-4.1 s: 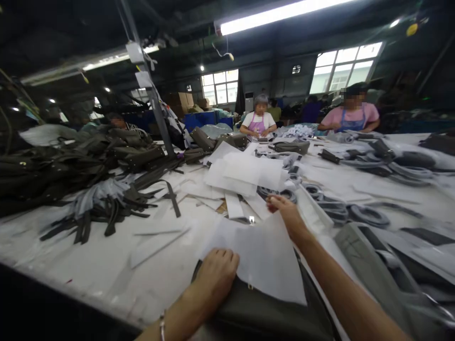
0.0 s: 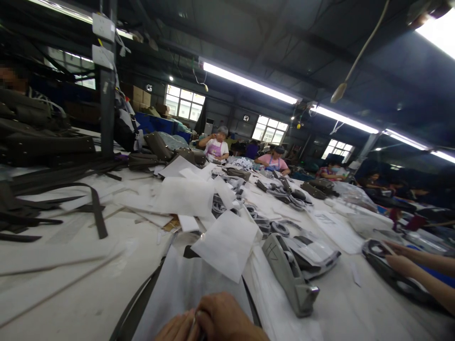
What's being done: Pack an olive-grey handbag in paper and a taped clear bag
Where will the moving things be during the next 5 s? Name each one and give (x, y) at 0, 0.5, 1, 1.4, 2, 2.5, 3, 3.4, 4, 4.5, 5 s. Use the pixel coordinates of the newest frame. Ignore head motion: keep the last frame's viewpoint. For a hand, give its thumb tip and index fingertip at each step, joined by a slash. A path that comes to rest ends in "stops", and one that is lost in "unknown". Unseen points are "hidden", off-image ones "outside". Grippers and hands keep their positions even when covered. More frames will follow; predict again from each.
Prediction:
olive-grey handbag: (193, 305) (193, 304) (191, 309) (197, 315) (200, 313) (203, 308) (197, 310) (199, 316) (196, 318) (195, 315) (192, 300)
translucent white paper sheet with slits: (193, 292) (193, 290) (191, 295) (197, 301) (200, 303) (207, 300) (197, 307) (199, 310) (197, 314) (197, 312) (194, 300)
white paper sheet: (226, 244) (226, 244) (226, 244) (226, 244) (226, 244) (244, 220) (216, 231) stops
right hand: (201, 314)/(198, 320) (198, 314)/(192, 310) (201, 326)/(193, 324) (198, 334)/(183, 322) (198, 335)/(186, 319) (227, 240)/(230, 222) (208, 251)/(207, 245) (204, 254)/(211, 247) (200, 263)/(200, 270) (196, 262)/(197, 274) (191, 265)/(194, 273)

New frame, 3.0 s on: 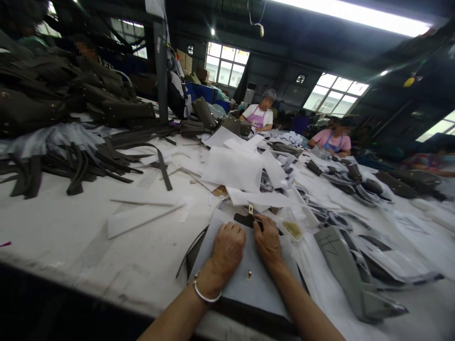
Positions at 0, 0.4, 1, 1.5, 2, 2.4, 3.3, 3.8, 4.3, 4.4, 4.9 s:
olive-grey handbag: (245, 268) (246, 272) (245, 274) (244, 271) (241, 259) (241, 255) (245, 265) (252, 281) (253, 281) (254, 280) (252, 275)
translucent white paper sheet with slits: (245, 265) (246, 268) (246, 271) (245, 270) (242, 259) (242, 255) (245, 263) (252, 283) (253, 286) (254, 285) (251, 275)
left hand: (242, 236)/(244, 239) (242, 235)/(239, 237) (241, 232)/(240, 237) (242, 234)/(243, 240) (239, 235)/(243, 241) (236, 233)/(241, 234) (236, 227)/(239, 232) (237, 216)/(237, 222) (241, 218)/(240, 224) (248, 224)/(247, 232) (248, 301)/(261, 288)
right hand: (255, 223)/(253, 216) (250, 224)/(256, 219) (248, 231)/(247, 237) (245, 229)/(244, 239) (241, 231)/(241, 237) (245, 225)/(243, 231) (261, 220)/(251, 222) (252, 249)/(252, 258) (252, 271)/(249, 266) stops

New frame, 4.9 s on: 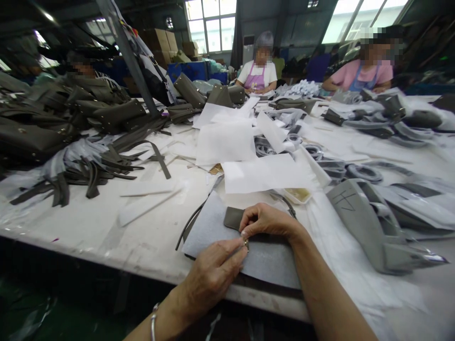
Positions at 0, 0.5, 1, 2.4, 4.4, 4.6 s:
translucent white paper sheet with slits: (242, 242) (242, 240) (244, 239) (236, 235) hidden (236, 229)
white foam strip: hidden hidden hidden hidden (323, 168) (312, 169)
left hand: (238, 265)/(248, 253) (245, 269)/(251, 249) (248, 272)/(252, 255) (245, 267)/(251, 253) unknown
right hand: (243, 238)/(243, 233) (245, 234)/(243, 232) (248, 238)/(241, 238) (261, 243)/(256, 219) (327, 166)/(330, 163) (329, 171)/(329, 171)

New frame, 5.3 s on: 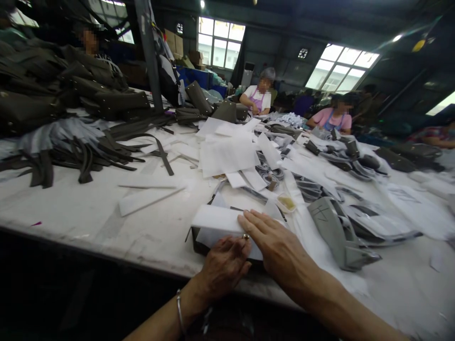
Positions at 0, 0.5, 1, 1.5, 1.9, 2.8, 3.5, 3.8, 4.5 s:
olive-grey handbag: (238, 232) (244, 233) (246, 233) (247, 233) (244, 231) (241, 227) hidden hidden (249, 228)
translucent white paper sheet with slits: (235, 225) (242, 229) (245, 228) (246, 228) (244, 226) (240, 222) hidden hidden (249, 224)
white foam strip: (231, 224) (247, 234) (248, 238) (247, 239) (246, 234) (240, 230) hidden hidden (252, 234)
left hand: (248, 262)/(252, 246) (250, 262)/(250, 250) (247, 267)/(252, 262) (243, 257)/(249, 239) (237, 252)/(249, 239) (241, 256)/(253, 239) unknown
right hand: (258, 241)/(238, 223) (269, 250)/(252, 233) (266, 256)/(249, 238) (258, 270)/(249, 242) (253, 260)/(248, 239) (259, 260)/(255, 247) outside outside unknown

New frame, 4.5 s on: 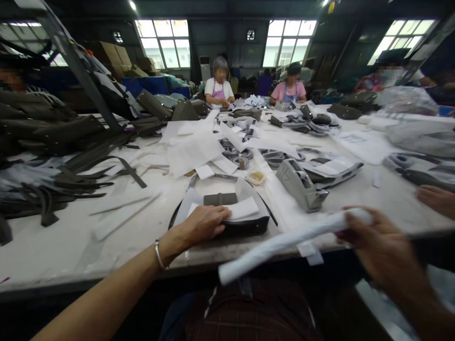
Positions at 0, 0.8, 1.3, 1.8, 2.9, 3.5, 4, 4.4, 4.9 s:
white foam strip: (224, 212) (224, 213) (220, 211) (222, 211) (220, 213) (223, 214) (220, 215) (219, 215) (212, 212)
white rolled paper tube: hidden (222, 239) (218, 243) (215, 246) (220, 240) (223, 239) (223, 238) (220, 238) (220, 234)
left hand: (221, 227)/(228, 218) (224, 228)/(232, 214) (211, 239)/(219, 226) (196, 243)/(195, 241) (223, 235)/(231, 219) (224, 234)/(233, 219) (222, 232)/(231, 220) (225, 234)/(234, 219) (225, 230)/(230, 217)

